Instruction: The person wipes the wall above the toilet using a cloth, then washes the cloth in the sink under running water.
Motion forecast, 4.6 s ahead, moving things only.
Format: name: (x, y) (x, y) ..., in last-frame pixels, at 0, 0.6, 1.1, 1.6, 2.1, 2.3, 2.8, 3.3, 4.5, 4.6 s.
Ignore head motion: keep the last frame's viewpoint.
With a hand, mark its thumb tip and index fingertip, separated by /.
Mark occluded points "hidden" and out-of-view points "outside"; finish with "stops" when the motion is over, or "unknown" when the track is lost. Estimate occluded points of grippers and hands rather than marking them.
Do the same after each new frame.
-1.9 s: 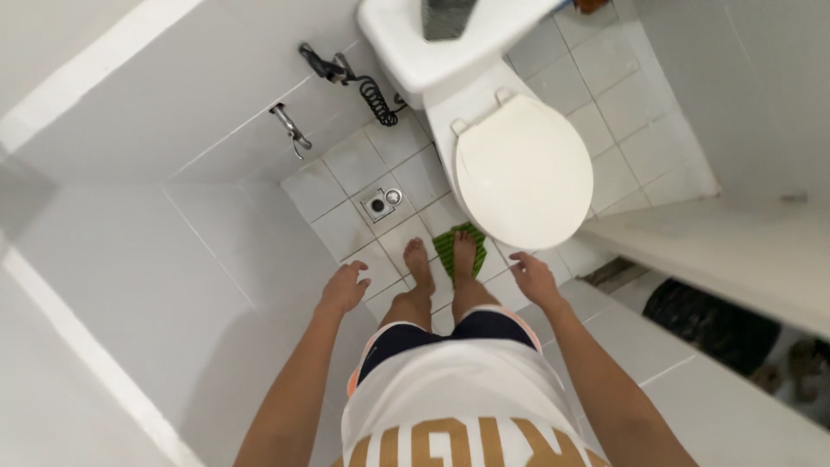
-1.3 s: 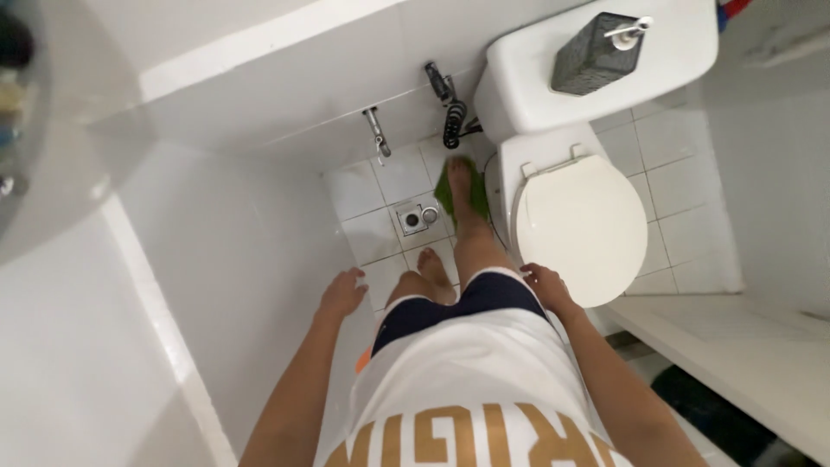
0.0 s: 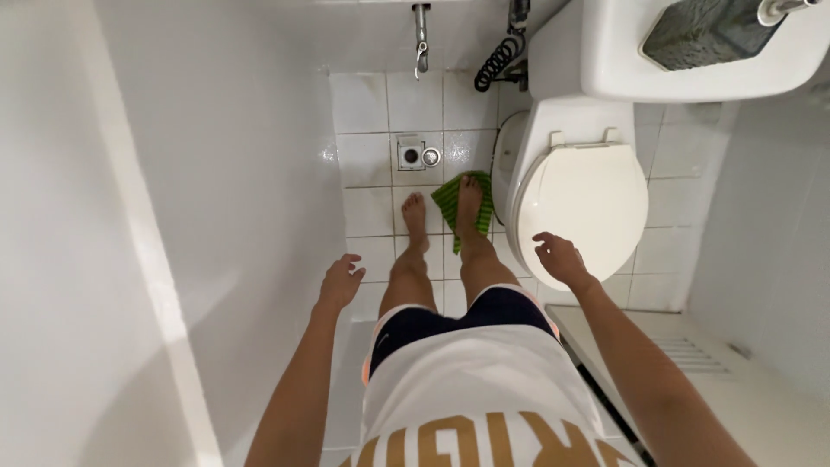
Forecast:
left hand: (363, 268)/(358, 258) (343, 327)/(342, 313) (360, 307)/(358, 293) (356, 331)/(354, 317) (381, 359)/(372, 349) (404, 371)/(396, 361) (396, 379)/(387, 371) (379, 369)/(370, 360) (353, 295)/(347, 285) (356, 287)/(349, 277)
right hand: (538, 252)/(534, 242) (491, 339)/(490, 327) (493, 374)/(493, 362) (494, 351)/(492, 338) (494, 275)/(485, 263) (487, 271)/(478, 260) (527, 286)/(518, 278) (486, 266)/(477, 257) (563, 274)/(560, 264) (570, 263)/(565, 252)

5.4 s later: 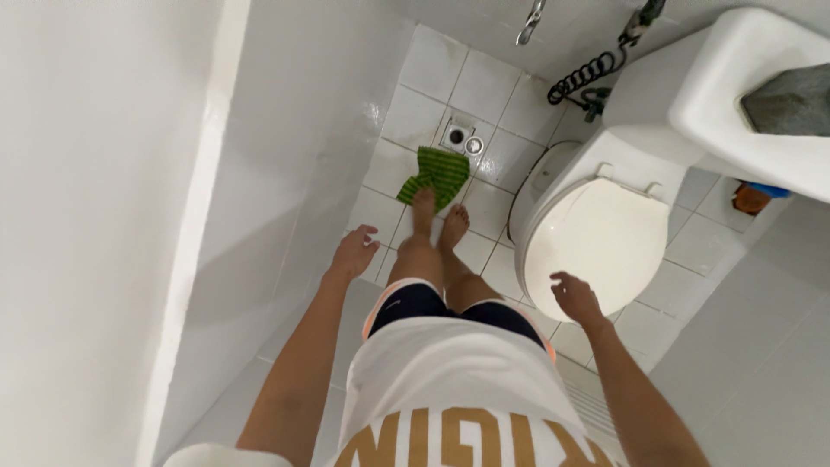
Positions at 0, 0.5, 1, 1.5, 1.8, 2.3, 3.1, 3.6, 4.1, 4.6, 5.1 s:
left hand: (376, 245)/(372, 234) (341, 256)/(339, 244) (334, 261)/(332, 249) (388, 186)/(384, 175) (382, 185)/(378, 173) (357, 190)/(353, 180) (348, 212)/(344, 204) (345, 221)/(341, 211) (351, 220)/(348, 209) (367, 225)/(363, 214) (406, 228)/(403, 214)
right hand: (553, 285)/(552, 276) (508, 295)/(508, 284) (505, 315)/(513, 305) (567, 228)/(565, 218) (572, 166)/(568, 155) (569, 174)/(568, 164) (562, 152)/(559, 137) (559, 197)/(557, 190) (559, 234)/(554, 225) (539, 203)/(536, 190) (548, 231)/(539, 218)

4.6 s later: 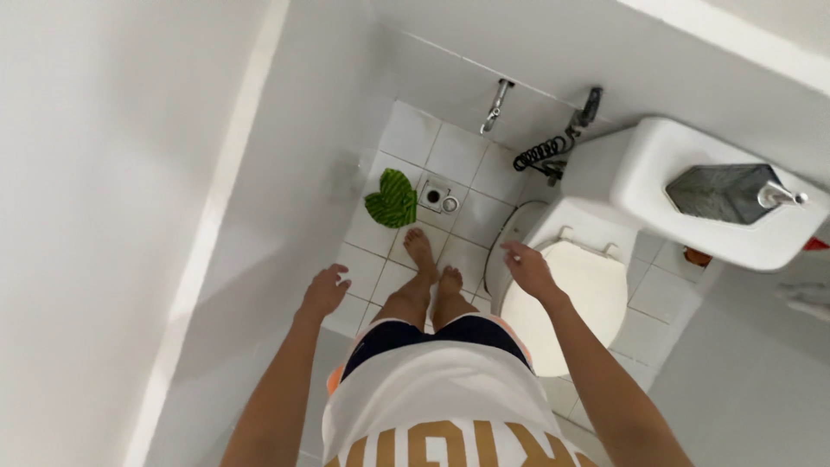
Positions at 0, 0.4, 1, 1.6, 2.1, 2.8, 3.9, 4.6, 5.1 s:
green striped cloth: (392, 198) (392, 198) (392, 198) (466, 283) (598, 376) outside outside outside outside
left hand: (349, 280)/(345, 269) (386, 282)/(384, 269) (431, 300)/(428, 274) (466, 335)/(482, 294) (608, 421)/(626, 396) outside outside outside outside
right hand: (508, 258)/(505, 246) (517, 284)/(509, 271) (491, 284)/(493, 280) (488, 297)/(486, 281) (666, 408)/(623, 363) outside outside outside outside

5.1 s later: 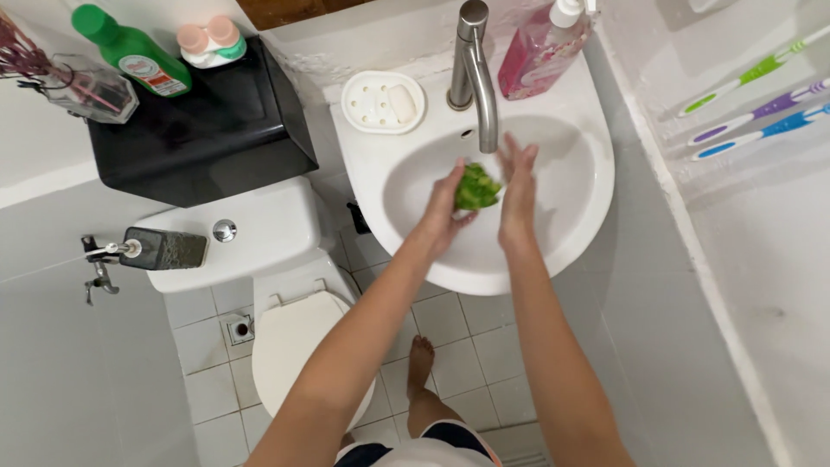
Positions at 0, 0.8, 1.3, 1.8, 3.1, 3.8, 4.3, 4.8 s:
green striped cloth: (476, 188) (471, 182) (485, 211) (478, 166) (469, 180) (477, 202) (475, 199) (486, 202)
left hand: (466, 167)/(472, 174) (459, 155)/(478, 159) (463, 170)/(489, 168) (467, 166)/(489, 160) (456, 168)/(479, 163) (467, 167)/(492, 175) (468, 166)/(482, 171) (475, 164)/(493, 164)
right hand: (529, 144)/(509, 138) (484, 39)/(471, 9) (487, 175)/(485, 174) (479, 149)/(485, 137) (471, 157)/(485, 138) (480, 164)/(485, 169) (512, 138)/(505, 121) (495, 91)/(488, 54)

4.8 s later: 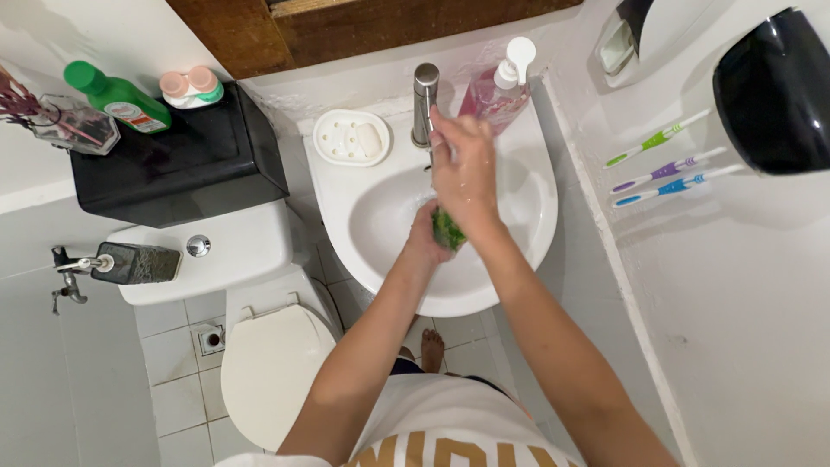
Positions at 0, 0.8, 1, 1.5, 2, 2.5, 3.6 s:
green striped cloth: (449, 230) (455, 221) (454, 228) (443, 240) stops
left hand: (440, 195)/(456, 196) (438, 202)/(460, 207) (470, 236)/(462, 222) (457, 233)/(448, 235) (457, 234)/(443, 239) (458, 234)/(443, 241) (450, 233)/(439, 237)
right hand: (446, 143)/(441, 112) (444, 206)/(446, 205) (436, 206)/(445, 224) (436, 212)/(438, 239) stops

